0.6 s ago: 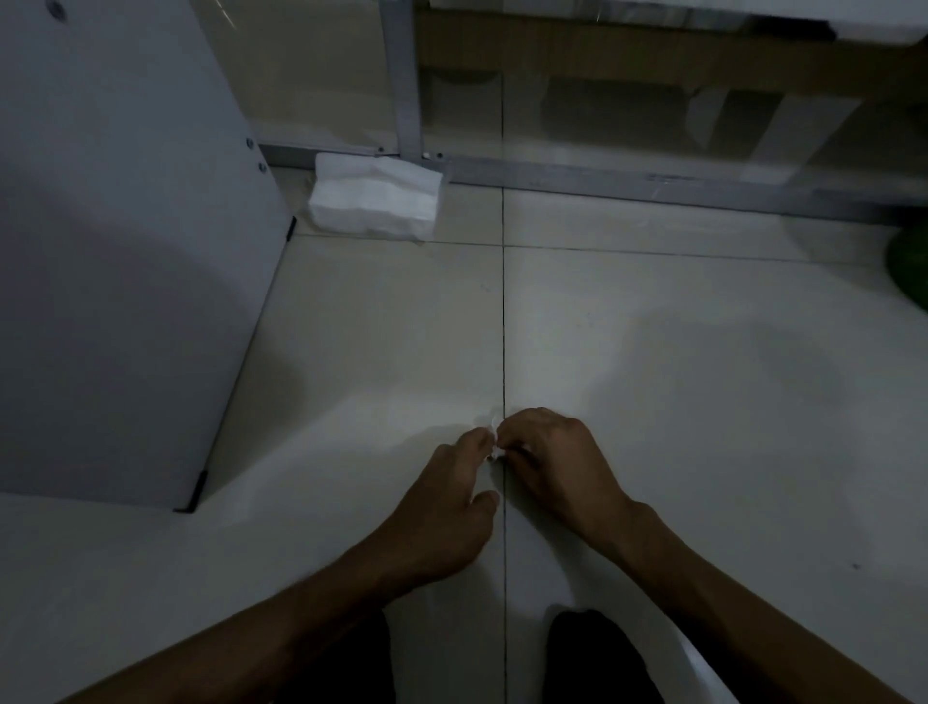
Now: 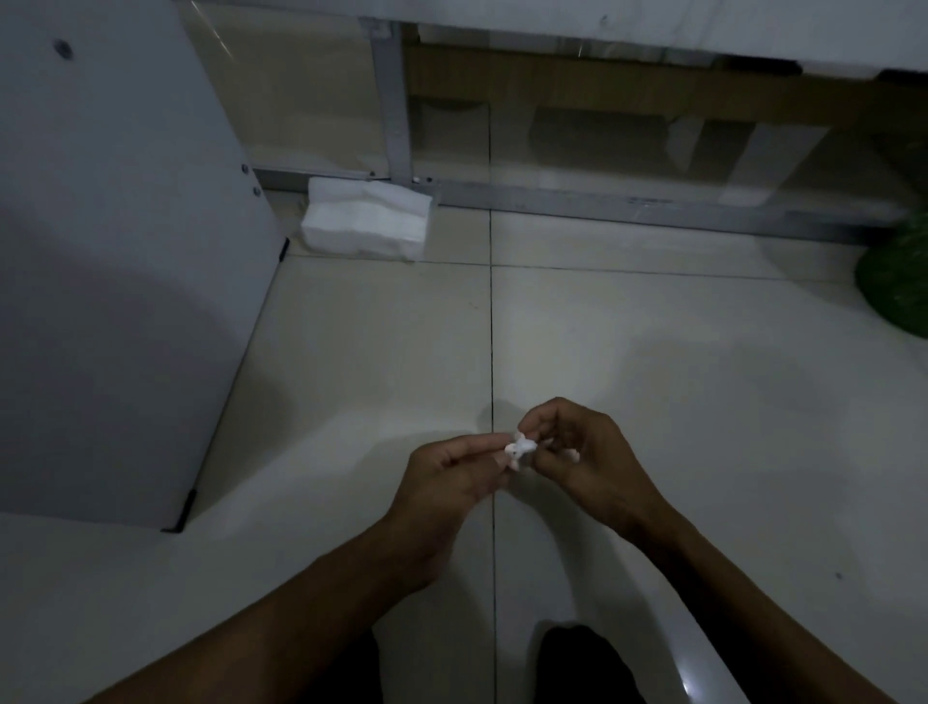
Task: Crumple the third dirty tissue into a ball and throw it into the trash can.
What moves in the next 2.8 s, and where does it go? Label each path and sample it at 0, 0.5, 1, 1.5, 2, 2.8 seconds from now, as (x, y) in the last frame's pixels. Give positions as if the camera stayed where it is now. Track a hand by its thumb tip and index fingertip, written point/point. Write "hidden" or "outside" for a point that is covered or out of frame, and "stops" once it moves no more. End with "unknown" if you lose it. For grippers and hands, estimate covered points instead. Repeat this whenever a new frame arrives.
small crumpled white tissue: (519, 450) (516, 391) (532, 313) (646, 144) (806, 49) outside
left hand: (505, 457)/(515, 440) (496, 384)/(513, 383) (528, 305)/(528, 318) (661, 121)/(641, 145) (841, 3)/(792, 46) outside
right hand: (518, 447)/(523, 439) (524, 388)/(516, 376) (546, 293)/(531, 285) (680, 137)/(663, 86) (811, 59)/outside outside

